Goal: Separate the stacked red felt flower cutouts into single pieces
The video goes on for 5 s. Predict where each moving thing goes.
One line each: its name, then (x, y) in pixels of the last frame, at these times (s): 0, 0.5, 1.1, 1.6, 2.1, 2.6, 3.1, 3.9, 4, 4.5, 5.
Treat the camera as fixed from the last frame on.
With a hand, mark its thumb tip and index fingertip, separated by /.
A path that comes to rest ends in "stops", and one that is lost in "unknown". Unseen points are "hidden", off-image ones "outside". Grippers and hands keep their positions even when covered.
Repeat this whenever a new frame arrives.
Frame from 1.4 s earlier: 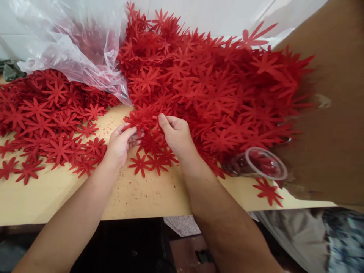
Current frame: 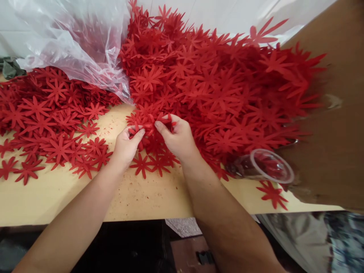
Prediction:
left hand: (145, 129)/(141, 130) (146, 128)/(142, 129) (148, 127)/(142, 128) (154, 131)/(146, 127) (152, 131)/(145, 127) (151, 130)/(146, 126) (150, 129)/(145, 129) (150, 129)/(145, 129) (150, 130)/(145, 129) (153, 131)/(148, 128) (148, 131)/(145, 128)
right hand: (153, 122)/(156, 126) (155, 120)/(159, 123) (155, 119)/(157, 125) (159, 118)/(160, 120) (160, 113)/(163, 122) (154, 124)/(156, 121) (155, 122)/(156, 119) (163, 114)/(164, 116) (162, 117)/(166, 116) (157, 120)/(162, 117) (166, 113)/(169, 108)

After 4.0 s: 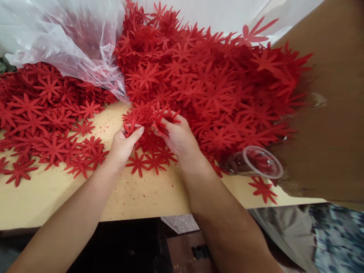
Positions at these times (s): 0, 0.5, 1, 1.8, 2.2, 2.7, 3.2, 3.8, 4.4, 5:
stack of red felt flowers: (139, 121) (141, 123) (135, 124) (127, 125) (133, 122) (136, 122) (135, 125) (139, 122) (137, 122) (135, 126)
left hand: (146, 128)/(141, 128) (148, 129)/(143, 126) (144, 129)/(140, 127) (134, 123)/(129, 124) (138, 125)/(132, 121) (145, 127)/(143, 124) (136, 128)/(138, 124) (143, 127)/(139, 124) (139, 129)/(137, 126) (133, 138)/(137, 125)
right hand: (157, 115)/(161, 115) (153, 118)/(158, 116) (161, 111)/(164, 106) (168, 110)/(168, 112) (156, 117)/(161, 112) (146, 121)/(150, 128) (139, 131)/(142, 116) (144, 122)/(144, 121) (158, 111)/(156, 125) (150, 117)/(154, 121)

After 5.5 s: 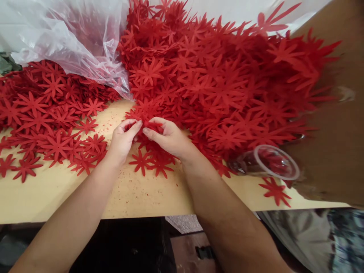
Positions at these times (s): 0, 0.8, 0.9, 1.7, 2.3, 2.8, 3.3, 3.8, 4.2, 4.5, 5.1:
stack of red felt flowers: (142, 123) (144, 118) (144, 118) (144, 119) (142, 118) (139, 120) (138, 122) (133, 134) (133, 121) (133, 120) (126, 122)
single red felt flower: (141, 161) (141, 161) (141, 161) (141, 161) (141, 161) (141, 161) (141, 161) (141, 161) (141, 161) (141, 161) (142, 152)
left hand: (145, 122)/(140, 128) (148, 124)/(144, 124) (145, 124)/(142, 125) (146, 125)/(144, 124) (141, 123)/(139, 125) (142, 124)/(139, 125) (145, 127)/(144, 126) (147, 127)/(144, 124) (138, 134)/(138, 113) (131, 123)/(134, 118) (135, 118)/(128, 119)
right hand: (142, 129)/(145, 130) (146, 122)/(150, 127) (145, 124)/(147, 120) (150, 120)/(149, 129) (157, 117)/(159, 112) (170, 105)/(171, 124) (161, 113)/(158, 107) (161, 111)/(167, 126) (160, 114)/(162, 111) (137, 134)/(146, 108) (139, 159)/(140, 137)

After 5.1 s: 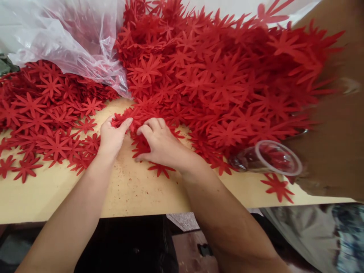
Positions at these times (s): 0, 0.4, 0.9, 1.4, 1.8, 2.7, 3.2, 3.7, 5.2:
stack of red felt flowers: (124, 121) (137, 120) (139, 119) (140, 119) (139, 119) (138, 118) (137, 120) (141, 117) (137, 119)
left hand: (133, 117)/(126, 118) (146, 123)/(141, 123) (143, 123)/(140, 126) (147, 124)/(143, 132) (144, 124)/(143, 127) (145, 123)/(140, 122) (143, 125)/(141, 123) (146, 122)/(143, 125) (142, 118)/(136, 128)
right hand: (138, 158)/(139, 136) (142, 128)/(144, 121) (157, 113)/(156, 118) (141, 123)/(143, 126) (157, 108)/(162, 119) (151, 114)/(156, 107) (164, 109)/(165, 98) (149, 114)/(156, 124) (143, 122)/(144, 111)

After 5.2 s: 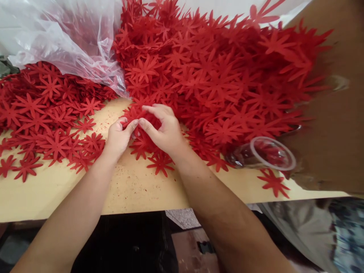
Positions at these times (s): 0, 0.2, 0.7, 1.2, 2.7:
stack of red felt flowers: (135, 118) (135, 118) (134, 119) (137, 117) (136, 126)
left hand: (140, 117)/(134, 127) (141, 120)/(136, 119) stops
right hand: (141, 121)/(141, 111) (136, 125)/(138, 122) (135, 128)/(137, 120) (147, 115)/(146, 120) (130, 129)/(130, 115)

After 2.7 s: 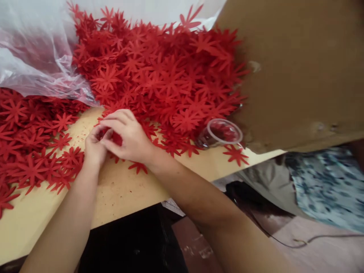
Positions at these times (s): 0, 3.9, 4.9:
stack of red felt flowers: (110, 135) (72, 142) (93, 133)
left hand: (114, 130)/(110, 127) (65, 136)/(71, 134) (78, 130)/(101, 113)
right hand: (103, 139)/(101, 126) (63, 135)/(65, 133) (91, 119)/(86, 114)

